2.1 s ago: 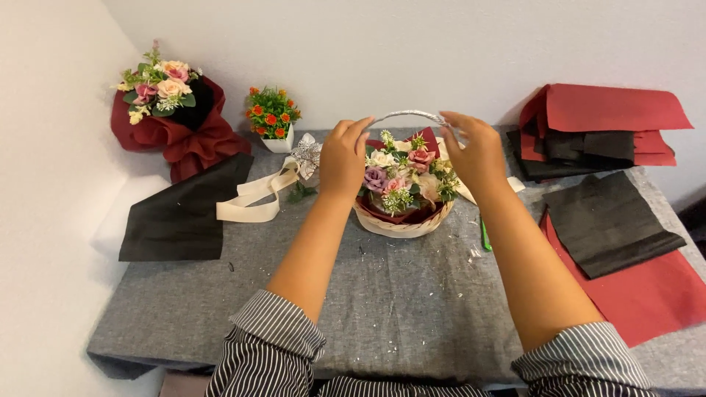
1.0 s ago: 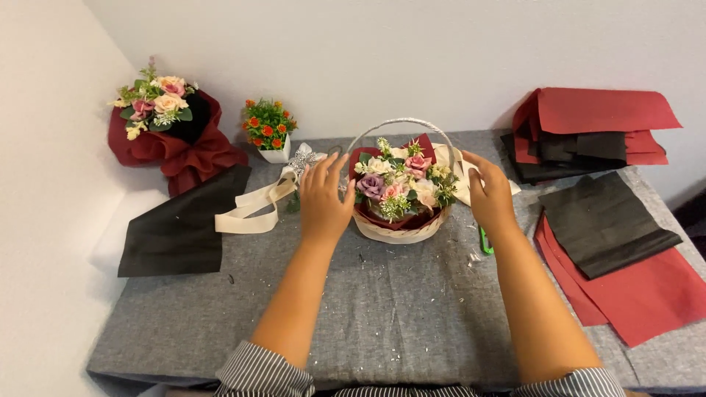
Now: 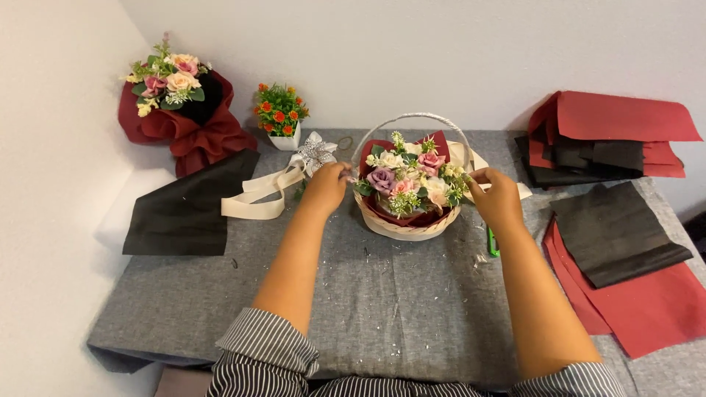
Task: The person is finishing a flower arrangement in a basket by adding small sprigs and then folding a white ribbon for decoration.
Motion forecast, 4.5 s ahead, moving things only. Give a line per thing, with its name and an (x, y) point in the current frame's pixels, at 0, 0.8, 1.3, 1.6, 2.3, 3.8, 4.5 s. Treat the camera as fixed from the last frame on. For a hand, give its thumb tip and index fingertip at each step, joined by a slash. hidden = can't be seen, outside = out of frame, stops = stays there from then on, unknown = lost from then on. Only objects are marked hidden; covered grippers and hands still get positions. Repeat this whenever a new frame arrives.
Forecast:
cream ribbon strip: (260, 191) (260, 191) (260, 191) (260, 191) (265, 186) (425, 233) (411, 248)
left hand: (347, 180)/(350, 171) (334, 185)/(336, 179) (330, 184)/(328, 176) (321, 182)/(325, 182) (286, 201)/(274, 191) (304, 245)/(317, 230) (240, 229)/(243, 225)
right hand: (471, 185)/(470, 180) (475, 197)/(475, 190) (478, 202)/(475, 196) (473, 207)/(469, 201) (474, 202)/(471, 198) (545, 220)/(522, 205) (587, 252)/(601, 236)

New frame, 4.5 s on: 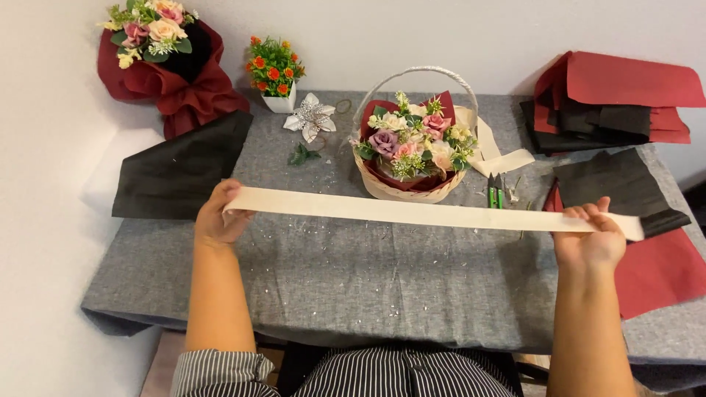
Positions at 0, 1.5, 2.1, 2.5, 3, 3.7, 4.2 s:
cream ribbon strip: (414, 213) (410, 219) (407, 223) (410, 220) (415, 223) (415, 225) (413, 228)
left hand: (236, 192)/(239, 188) (401, 206)/(407, 202) (398, 202)/(399, 213) (406, 201)/(396, 220) (401, 213)/(410, 192) (399, 207)/(412, 202) (371, 203)/(385, 201)
right hand: (589, 217)/(605, 202) (414, 216)/(417, 219) (412, 213)/(419, 216) (409, 209)/(414, 208) (415, 199)/(432, 209) (418, 200)/(430, 209) (468, 192)/(457, 222)

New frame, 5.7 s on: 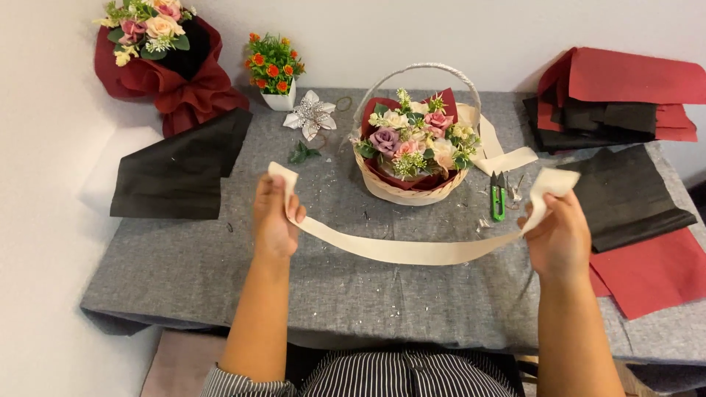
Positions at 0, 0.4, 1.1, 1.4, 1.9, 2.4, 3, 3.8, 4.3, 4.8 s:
cream ribbon strip: (410, 254) (398, 262) (406, 252) (413, 232) (418, 233) (426, 241) (423, 231) (409, 229) (406, 238) (404, 238)
left hand: (278, 178)/(282, 182) (388, 208)/(384, 205) (416, 219)/(416, 230) (430, 253)/(391, 203) (391, 234)/(410, 204) (419, 237)/(421, 225) (370, 207)/(386, 211) (351, 203)/(363, 211) (370, 241)/(361, 256) (359, 232)/(361, 251)
right hand: (546, 199)/(544, 181) (443, 220)/(435, 215) (404, 230)/(410, 210) (426, 210)/(430, 208) (420, 216)/(431, 209) (419, 218)/(425, 217) (466, 195)/(452, 209) (448, 212)/(447, 228) (454, 206)/(456, 211) (471, 212)/(454, 211)

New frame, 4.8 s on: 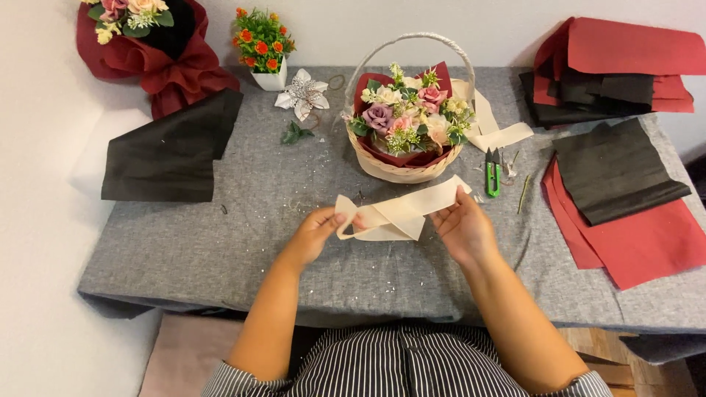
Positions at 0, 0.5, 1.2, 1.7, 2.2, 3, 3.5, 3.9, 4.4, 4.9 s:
left hand: (349, 213)/(352, 232) (362, 191)/(367, 208) (377, 190)/(379, 201) (379, 189)/(372, 195) (346, 188)/(346, 181) (350, 290)/(359, 250) (313, 250)/(339, 230) (305, 253)/(321, 237) (362, 221)/(357, 212) (367, 217)/(372, 209)
right hand: (462, 192)/(445, 191) (457, 183)/(445, 179) (416, 190)/(410, 189) (416, 187)/(426, 179) (420, 204)/(435, 176) (414, 218)/(417, 218) (456, 192)/(456, 190) (472, 223)/(477, 212) (407, 220)/(411, 211) (409, 216)/(412, 208)

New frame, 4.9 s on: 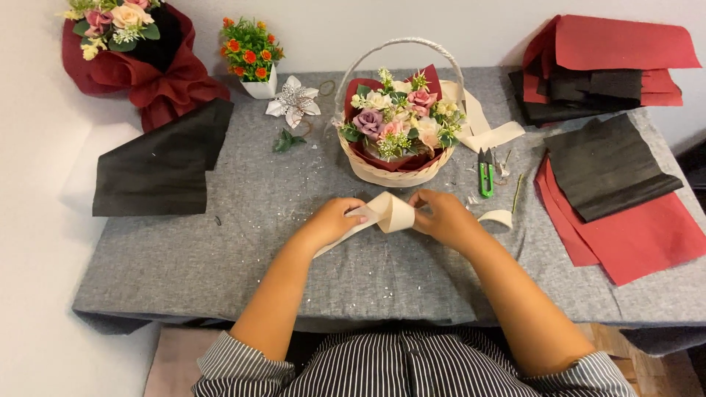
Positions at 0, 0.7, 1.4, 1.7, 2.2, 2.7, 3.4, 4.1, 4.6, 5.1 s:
left hand: (363, 220)/(369, 212) (347, 224)/(351, 212) (383, 227)/(395, 207) (373, 234)/(393, 209) (397, 239)/(415, 210) (404, 205)/(401, 216) (413, 207)/(410, 206) (394, 221)/(388, 215) (386, 221)/(384, 210) (359, 251)/(362, 219)
right hand: (406, 218)/(409, 210) (428, 213)/(425, 213) (429, 209)/(425, 209) (440, 204)/(437, 207) (433, 206)/(433, 211) (435, 213)/(438, 217) (420, 213)/(420, 188) (416, 222)/(415, 212) (457, 229)/(468, 240) (479, 215)/(480, 221)

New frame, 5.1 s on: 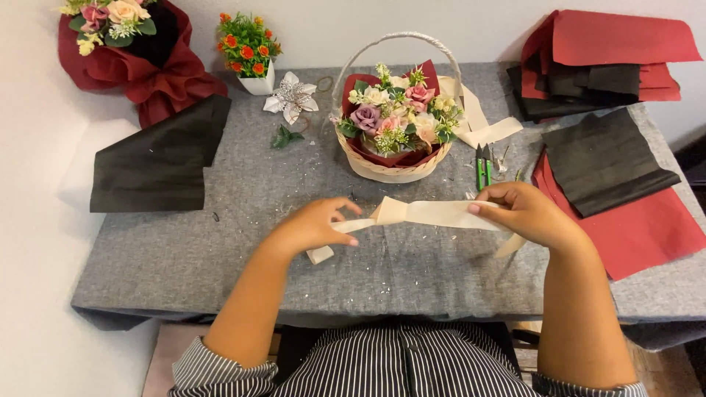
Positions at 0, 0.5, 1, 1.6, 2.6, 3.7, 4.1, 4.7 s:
cream ribbon strip: (392, 212) (399, 223) (410, 210) (417, 175) (407, 164) (408, 168) (394, 165) (398, 169)
left hand: (355, 247)/(358, 215) (367, 231)/(353, 210) (413, 219)/(403, 207) (428, 169)/(416, 162) (404, 162)/(398, 161) (409, 161)/(406, 166) (389, 160)/(391, 160) (399, 162)/(396, 163)
right hand: (474, 210)/(476, 216) (469, 230)/(468, 225) (485, 217)/(485, 208) (427, 185)/(426, 168) (416, 159)/(418, 147) (460, 142)/(466, 125) (534, 116)/(589, 123) (426, 161)/(419, 150)

